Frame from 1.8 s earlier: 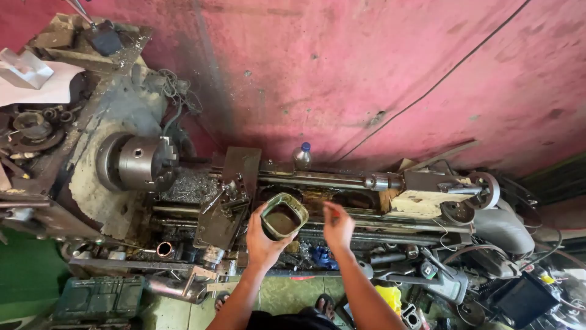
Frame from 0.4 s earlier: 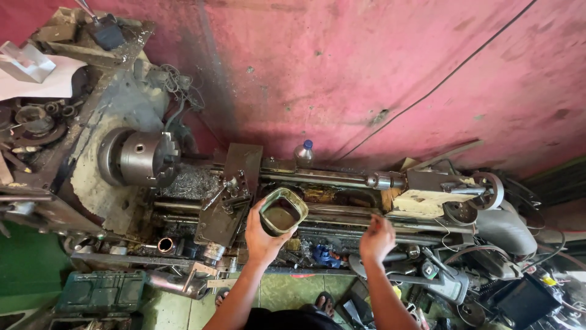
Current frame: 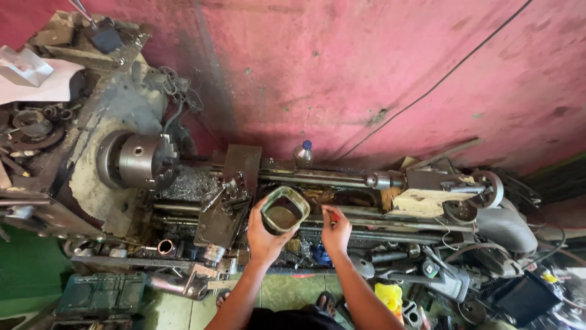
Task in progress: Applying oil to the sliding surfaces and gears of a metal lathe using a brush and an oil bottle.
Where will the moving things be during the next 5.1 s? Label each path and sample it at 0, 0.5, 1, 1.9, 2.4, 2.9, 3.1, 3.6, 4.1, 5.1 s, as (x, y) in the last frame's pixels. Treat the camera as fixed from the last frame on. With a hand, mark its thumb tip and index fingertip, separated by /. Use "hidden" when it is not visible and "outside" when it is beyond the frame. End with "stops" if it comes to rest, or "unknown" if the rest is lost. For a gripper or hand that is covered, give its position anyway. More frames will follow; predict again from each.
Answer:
square plastic oil container: (286, 211) (279, 206) (282, 196) (270, 186) (264, 185) (247, 266) (260, 285) (249, 277) (263, 270) (260, 258)
small red-handled brush: (331, 217) (359, 207) (324, 209) (311, 197) (297, 193) (283, 189) (281, 197) (301, 187) (289, 193) (324, 196)
left hand: (297, 229)/(268, 200) (290, 227)/(261, 196) (293, 220)/(262, 184) (287, 209)/(243, 173) (284, 215)/(234, 173) (257, 294)/(220, 251) (266, 313)/(242, 266) (261, 302)/(227, 260) (273, 295)/(244, 251) (267, 281)/(240, 241)
right hand: (324, 213)/(320, 209) (363, 215)/(359, 210) (322, 206)/(322, 204) (306, 198)/(305, 196) (291, 199)/(292, 193) (285, 182)/(286, 183) (280, 194)/(280, 195) (304, 181)/(305, 182) (286, 190)/(287, 190) (324, 191)/(325, 196)

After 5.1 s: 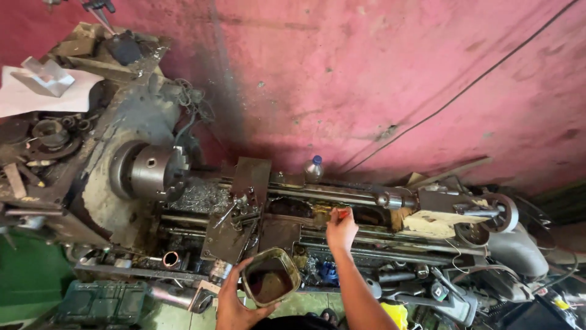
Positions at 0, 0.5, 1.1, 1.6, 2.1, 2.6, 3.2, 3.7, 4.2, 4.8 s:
square plastic oil container: (270, 278) (280, 276) (287, 283) (288, 285) (290, 284) (283, 285) (291, 287) (281, 288) (291, 285) (289, 285)
small red-handled brush: (335, 214) (338, 224) (331, 232) (372, 230) (333, 228) (389, 228) (336, 229) (392, 237) (330, 225) (397, 237)
left hand: (277, 303)/(251, 259) (287, 305)/(261, 255) (295, 311)/(268, 260) (295, 314)/(269, 262) (298, 315)/(271, 262) (291, 317)/(263, 265) (299, 318)/(274, 265) (289, 317)/(261, 267) (299, 314)/(272, 263) (295, 312)/(270, 262)
right hand: (335, 209)/(336, 214) (342, 225)/(340, 222) (330, 228)/(331, 230) (376, 227)/(375, 230) (332, 225)/(333, 225) (387, 232)/(387, 233) (334, 225)/(335, 227) (403, 240)/(402, 240) (326, 221)/(326, 224) (400, 234)/(403, 240)

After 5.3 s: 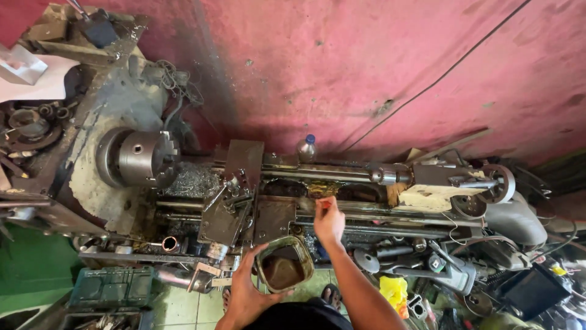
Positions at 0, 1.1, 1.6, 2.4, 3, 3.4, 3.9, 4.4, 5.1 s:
small red-handled brush: (318, 204) (315, 202) (377, 209) (345, 202) (323, 203) (353, 199) (330, 207) (364, 215) (338, 209)
right hand: (319, 201)/(320, 204) (311, 201)/(312, 204) (382, 209)/(382, 212) (345, 199)/(345, 201) (323, 199)/(324, 199) (354, 203)/(353, 198) (329, 205)/(329, 208) (363, 210)/(363, 212) (339, 207)/(340, 210)

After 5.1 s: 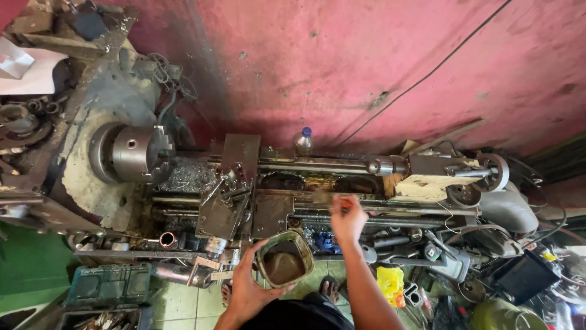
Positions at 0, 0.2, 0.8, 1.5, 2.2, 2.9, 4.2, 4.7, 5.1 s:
small red-handled brush: (335, 201) (317, 208) (322, 198) (358, 204) (352, 202) (353, 198) (322, 199) (352, 189) (337, 193)
right hand: (336, 198)/(338, 201) (314, 203)/(317, 207) (321, 196)/(321, 195) (360, 199)/(359, 197) (354, 197)/(354, 197) (358, 202)/(354, 198) (322, 198)/(322, 195) (353, 197)/(351, 188) (333, 193)/(335, 189)

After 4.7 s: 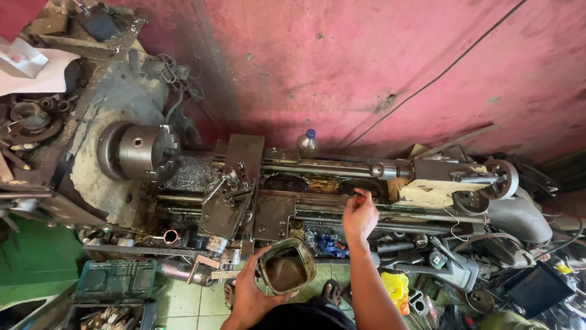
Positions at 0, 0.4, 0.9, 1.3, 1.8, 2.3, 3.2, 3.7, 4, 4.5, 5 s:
small red-handled brush: (355, 193) (340, 197) (330, 194) (363, 194) (339, 204) (341, 198) (320, 195) (358, 197) (320, 196) (357, 195) (349, 202)
right hand: (356, 201)/(355, 192) (337, 196)/(338, 192) (335, 192)/(336, 190) (363, 199)/(364, 194) (340, 199)/(342, 206) (344, 195)/(346, 191) (323, 193)/(323, 192) (359, 200)/(359, 194) (321, 195)/(322, 192) (362, 196)/(360, 189) (351, 201)/(351, 201)

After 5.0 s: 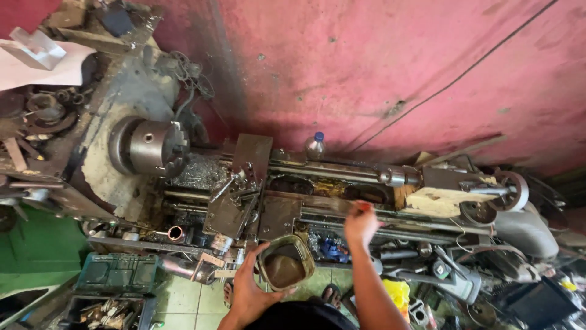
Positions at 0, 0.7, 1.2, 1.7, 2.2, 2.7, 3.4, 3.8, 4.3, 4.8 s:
square plastic oil container: (285, 263) (294, 266) (294, 269) (292, 266) (290, 264) (282, 266) (285, 269) (276, 268) (271, 263) (268, 259)
small red-handled brush: (354, 206) (351, 210) (383, 213) (327, 211) (370, 208) (369, 208) (306, 192) (341, 188) (292, 187) (291, 182)
left hand: (294, 291)/(267, 242) (301, 295)/(276, 245) (302, 299)/(276, 247) (300, 295)/(274, 245) (297, 292)/(272, 243) (291, 293)/(265, 245) (293, 297)/(267, 249) (285, 296)/(259, 249) (278, 288)/(254, 242) (273, 284)/(250, 239)
right hand: (356, 206)/(356, 206) (354, 209)/(353, 211) (385, 219)/(383, 214) (330, 210)/(329, 211) (372, 208)/(372, 205) (371, 214)/(372, 208) (307, 190)/(307, 187) (339, 198)/(341, 188) (292, 184)/(291, 186) (289, 179)/(290, 180)

